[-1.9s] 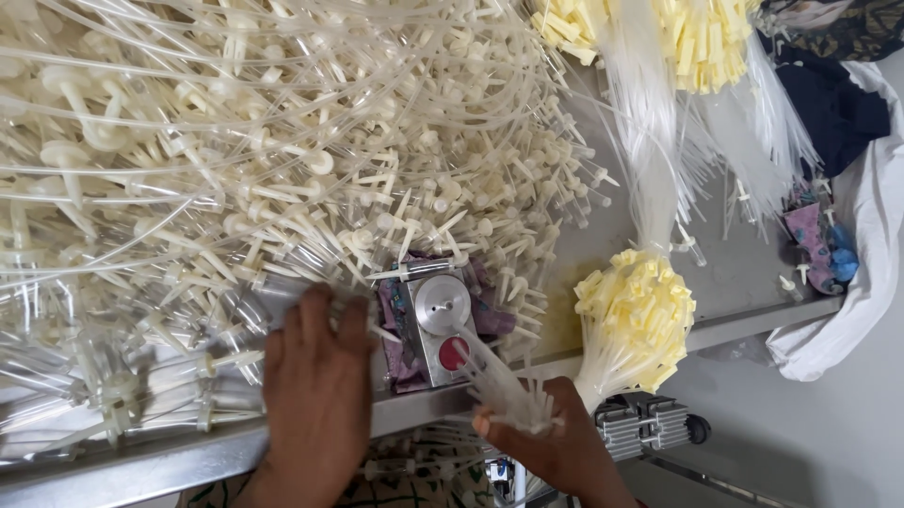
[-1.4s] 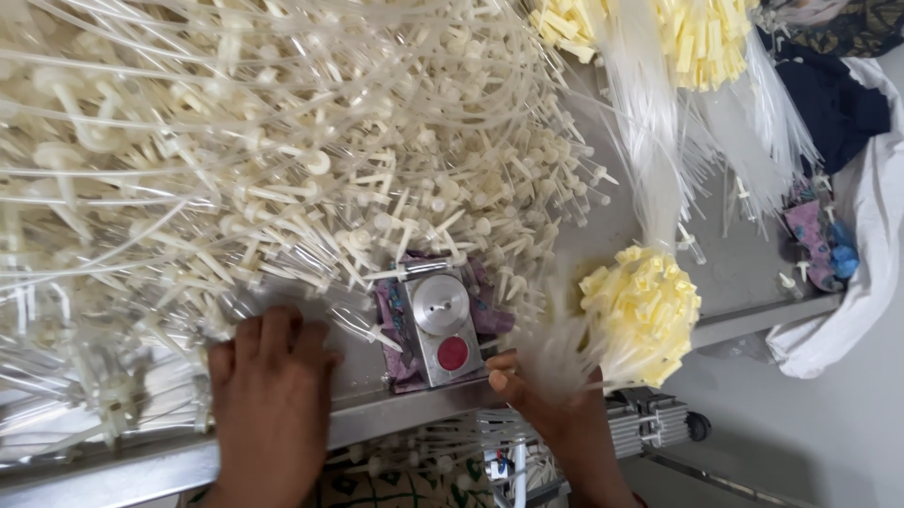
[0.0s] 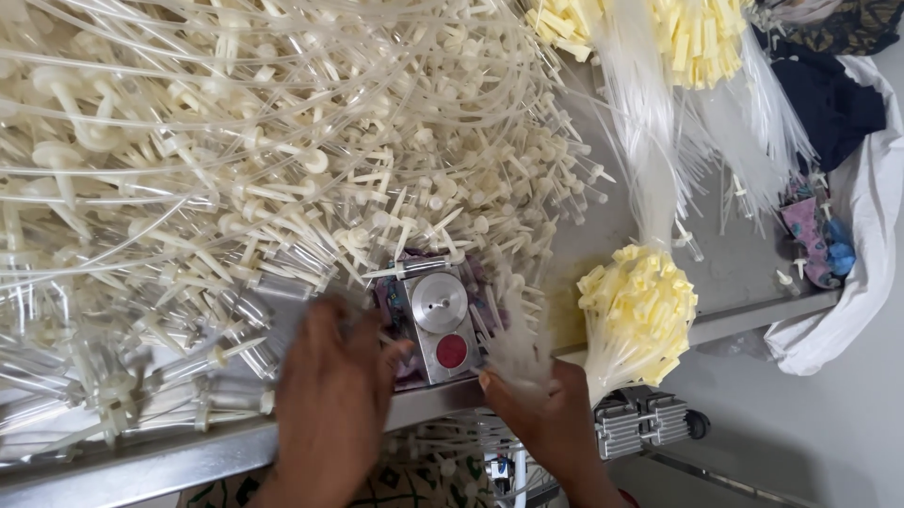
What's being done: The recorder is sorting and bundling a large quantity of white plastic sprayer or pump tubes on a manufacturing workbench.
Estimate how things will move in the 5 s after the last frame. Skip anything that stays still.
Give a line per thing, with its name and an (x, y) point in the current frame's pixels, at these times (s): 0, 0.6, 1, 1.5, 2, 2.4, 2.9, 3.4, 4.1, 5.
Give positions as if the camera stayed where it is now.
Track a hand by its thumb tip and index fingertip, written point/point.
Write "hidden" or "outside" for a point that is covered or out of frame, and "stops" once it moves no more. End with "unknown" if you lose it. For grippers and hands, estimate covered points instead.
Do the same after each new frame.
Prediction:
bundle of clear plastic tubes: (523, 360) (539, 352) (533, 381) (527, 375) (543, 366) (543, 368) (501, 396) (528, 356) (541, 364) (529, 369)
clear chamber with white spike: hidden (411, 384) (437, 404) hidden hidden hidden hidden hidden hidden hidden
clear chamber with white spike: hidden hidden hidden hidden (445, 394) (451, 401) (416, 426) hidden hidden hidden
left hand: (402, 362)/(391, 343) (428, 384)/(439, 353) (446, 404)/(458, 376) (401, 385)/(426, 361) (449, 401)/(460, 367) (450, 408)/(466, 379) (446, 427)/(459, 409) (371, 256)/(370, 240) (445, 401)/(466, 369) (393, 379)/(426, 345)
right hand: (480, 389)/(488, 379) (486, 374)/(488, 357) (479, 394)/(477, 390) (481, 398)/(487, 382) (490, 388)/(491, 376) (486, 393)/(486, 388) (474, 414)/(484, 392) (489, 382)/(493, 369) (485, 388)/(482, 376) (478, 401)/(483, 387)

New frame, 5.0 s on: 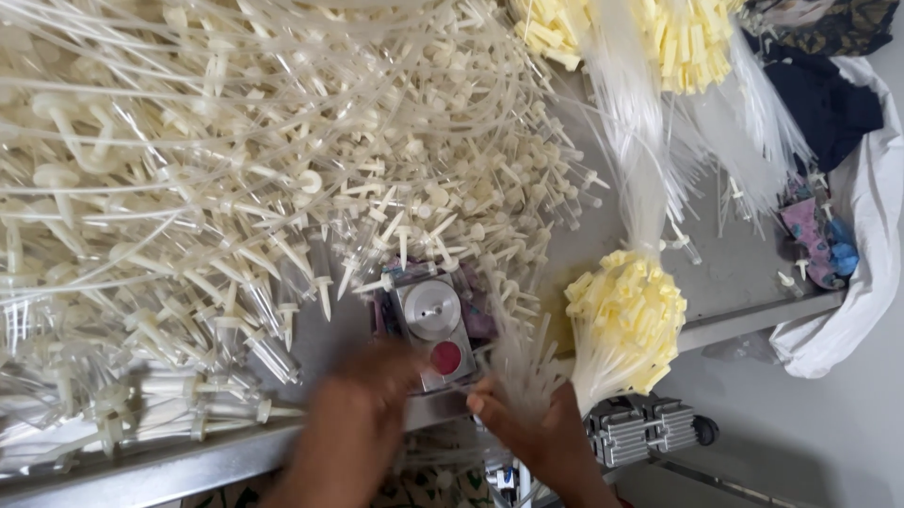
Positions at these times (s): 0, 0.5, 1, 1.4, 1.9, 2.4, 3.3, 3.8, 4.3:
bundle of clear plastic tubes: (527, 374) (544, 356) (553, 365) (535, 372) (546, 354) (514, 365) (546, 365) (550, 361) (514, 380)
clear chamber with white spike: hidden (374, 358) (450, 402) (439, 403) hidden hidden hidden hidden hidden
clear chamber with white spike: hidden hidden hidden hidden hidden hidden (437, 393) (434, 399) (411, 421)
left hand: (391, 386)/(422, 353) (406, 364)/(417, 328) (446, 408)/(470, 384) (431, 421)/(455, 378) (477, 428)/(462, 386) (437, 392)/(448, 378) (436, 396)/(454, 372) (445, 403)/(467, 381) (446, 417)/(450, 405)
right hand: (476, 407)/(481, 393) (482, 382)/(485, 373) (491, 395)/(490, 390) (478, 394)/(479, 382) (480, 370)/(488, 352) (466, 402)/(462, 371) (481, 385)/(478, 376) (489, 389)/(487, 386) (474, 408)/(478, 391)

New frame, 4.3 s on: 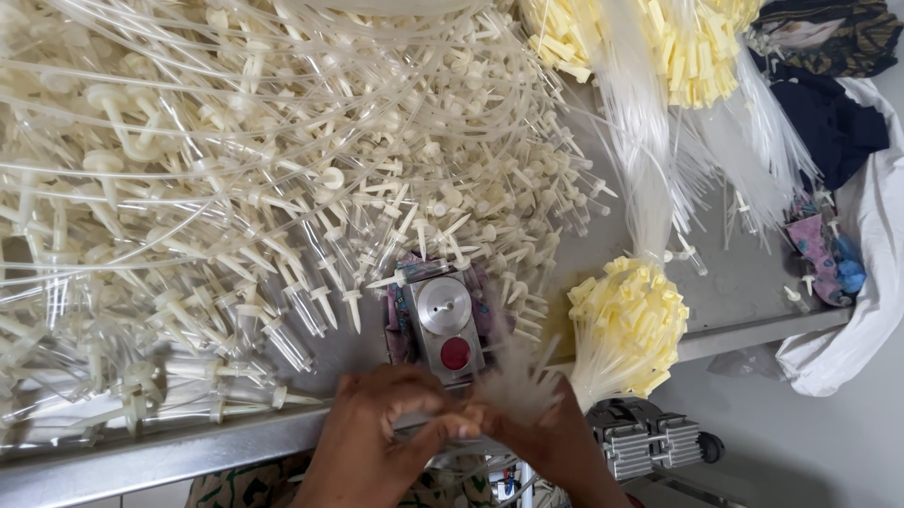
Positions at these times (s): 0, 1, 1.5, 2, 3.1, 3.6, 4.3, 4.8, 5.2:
bundle of clear plastic tubes: (523, 387) (541, 369) (509, 383) (516, 365) (527, 376) (551, 367) (551, 368) (535, 377) (486, 393)
clear chamber with white spike: hidden (448, 395) (424, 419) hidden hidden hidden hidden hidden hidden
clear chamber with white spike: hidden (305, 315) (305, 315) hidden (438, 411) (450, 406) (450, 407) (441, 412) hidden
left hand: (455, 421)/(459, 409) (447, 403)/(464, 381) (436, 428)/(448, 408) (346, 376)/(367, 341) (447, 429)/(467, 396) (458, 420)/(475, 388) (455, 422)/(474, 385) (448, 424)/(464, 391) (442, 411)/(447, 406)
right hand: (483, 413)/(487, 397) (487, 391)/(487, 383) (472, 411)/(483, 389) (474, 388)/(478, 387) (482, 406)/(491, 382) (498, 405)/(499, 390) (500, 403)/(500, 386) (490, 406)/(492, 392) (459, 437)/(456, 418)

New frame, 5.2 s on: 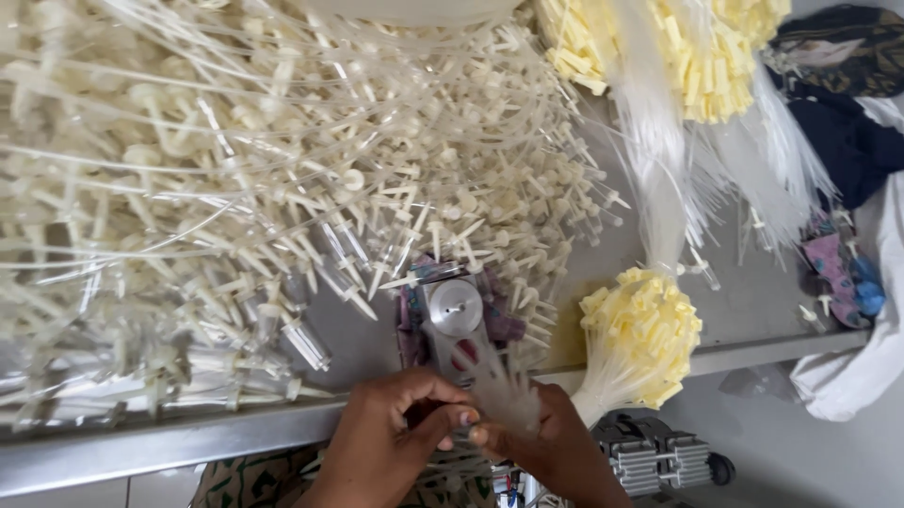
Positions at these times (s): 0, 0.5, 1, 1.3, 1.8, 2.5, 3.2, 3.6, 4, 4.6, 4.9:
bundle of clear plastic tubes: (506, 398) (536, 360) (565, 376) (567, 377) (540, 383) (577, 380) (544, 377) (561, 359) (553, 380) (511, 426) (556, 371)
clear chamber with white spike: hidden hidden (449, 389) (471, 399) hidden hidden hidden hidden hidden hidden hidden
clear chamber with white spike: hidden hidden (386, 341) (386, 341) (386, 341) (489, 399) hidden hidden hidden hidden hidden
clear chamber with white spike: hidden hidden hidden hidden hidden hidden hidden (416, 348) (467, 394) hidden hidden
left hand: (464, 412)/(469, 408) (341, 352)/(328, 344) (462, 389)/(474, 356) (473, 407)/(493, 381) (439, 398)/(456, 380) (477, 410)/(496, 387) (418, 338)/(416, 321) (415, 367)/(431, 325) (462, 407)/(481, 377) (504, 290)/(540, 255) (429, 230)/(455, 200)
right hand: (478, 440)/(475, 421) (507, 389)/(513, 387) (513, 388)/(515, 379) (512, 395)/(510, 389) (495, 411)/(500, 401) (518, 401)/(514, 400) (498, 394)/(501, 390) (505, 376)/(509, 367) (501, 393)/(497, 394) (499, 452)/(495, 411) (517, 402)/(518, 385)

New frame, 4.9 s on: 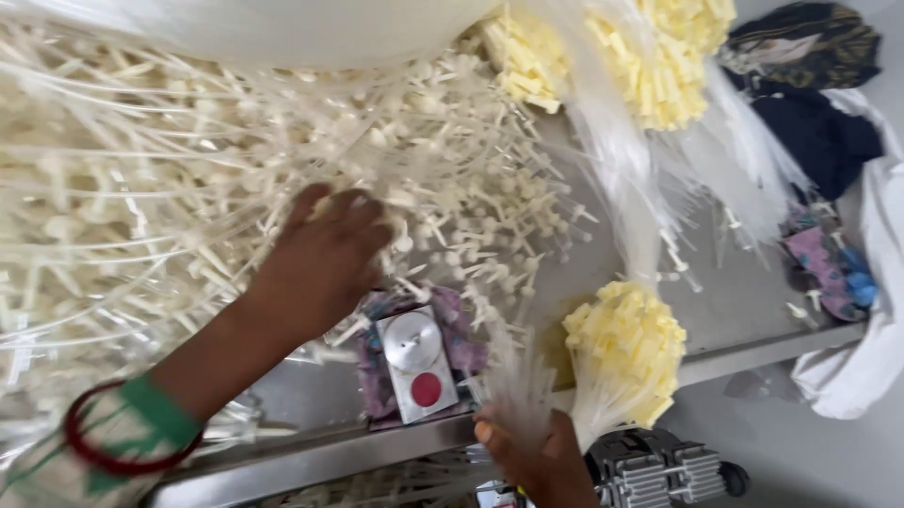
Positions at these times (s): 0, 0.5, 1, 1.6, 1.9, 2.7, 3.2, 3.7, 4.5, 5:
bundle of clear plastic tubes: (520, 398) (502, 393) (488, 442) (522, 407) (528, 412) (515, 404) (481, 415) (532, 415) (473, 411) (524, 414)
clear chamber with white spike: hidden hidden hidden (385, 399) (435, 443) hidden hidden hidden hidden hidden
clear chamber with white spike: hidden hidden hidden hidden hidden hidden (372, 414) (449, 448) hidden hidden
left hand: (366, 277)/(388, 244) (331, 388)/(348, 357) (429, 458)/(434, 459) (379, 419)/(379, 377) (426, 449)/(449, 425) (349, 417)/(366, 387) (369, 430)/(379, 394) (438, 454)/(460, 428) (354, 382)/(376, 338) (432, 452)/(452, 426)
right hand: (483, 437)/(485, 418) (466, 417)/(471, 422) (456, 468)/(460, 444) (469, 432)/(474, 421) (467, 441)/(466, 434) (473, 439)/(475, 436) (465, 436)/(470, 407) (483, 443)/(486, 426) (460, 429)/(461, 408) (468, 436)/(466, 430)

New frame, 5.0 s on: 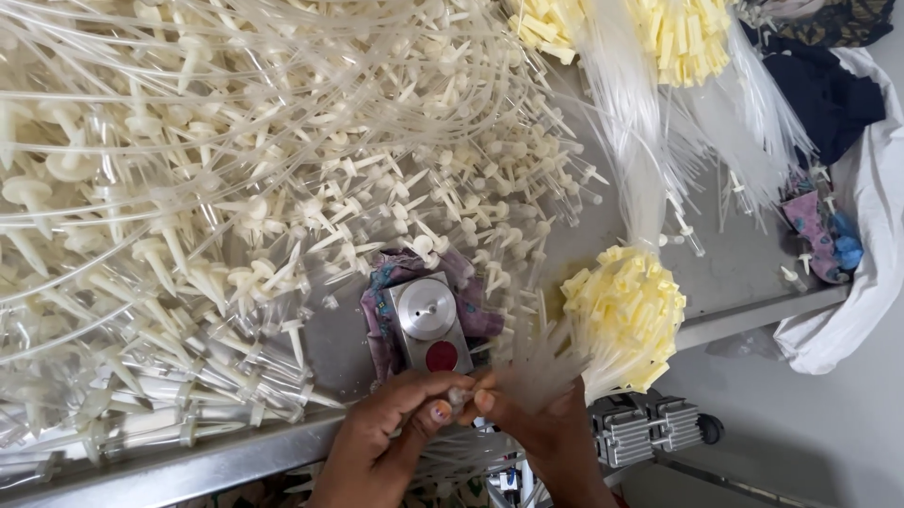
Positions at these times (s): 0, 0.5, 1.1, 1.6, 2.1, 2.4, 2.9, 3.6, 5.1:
bundle of clear plastic tubes: (540, 375) (483, 408) (523, 357) (539, 357) (543, 361) (544, 371) (494, 392) (526, 344) (466, 359)
left hand: (443, 410)/(464, 384) (434, 423)/(445, 404) (331, 313)/(340, 289) (327, 307)/(330, 284) (446, 407)/(454, 368) (437, 409)/(460, 381) (424, 417)/(431, 403) (287, 344)/(310, 311) (364, 359)/(382, 309)
right hand: (481, 395)/(478, 388) (455, 437)/(453, 420) (476, 384)/(480, 373) (480, 383)/(481, 379) (479, 386)/(473, 377) (481, 394)/(475, 385) (457, 419)/(454, 397) (482, 369)/(485, 365) (458, 378)/(461, 357)

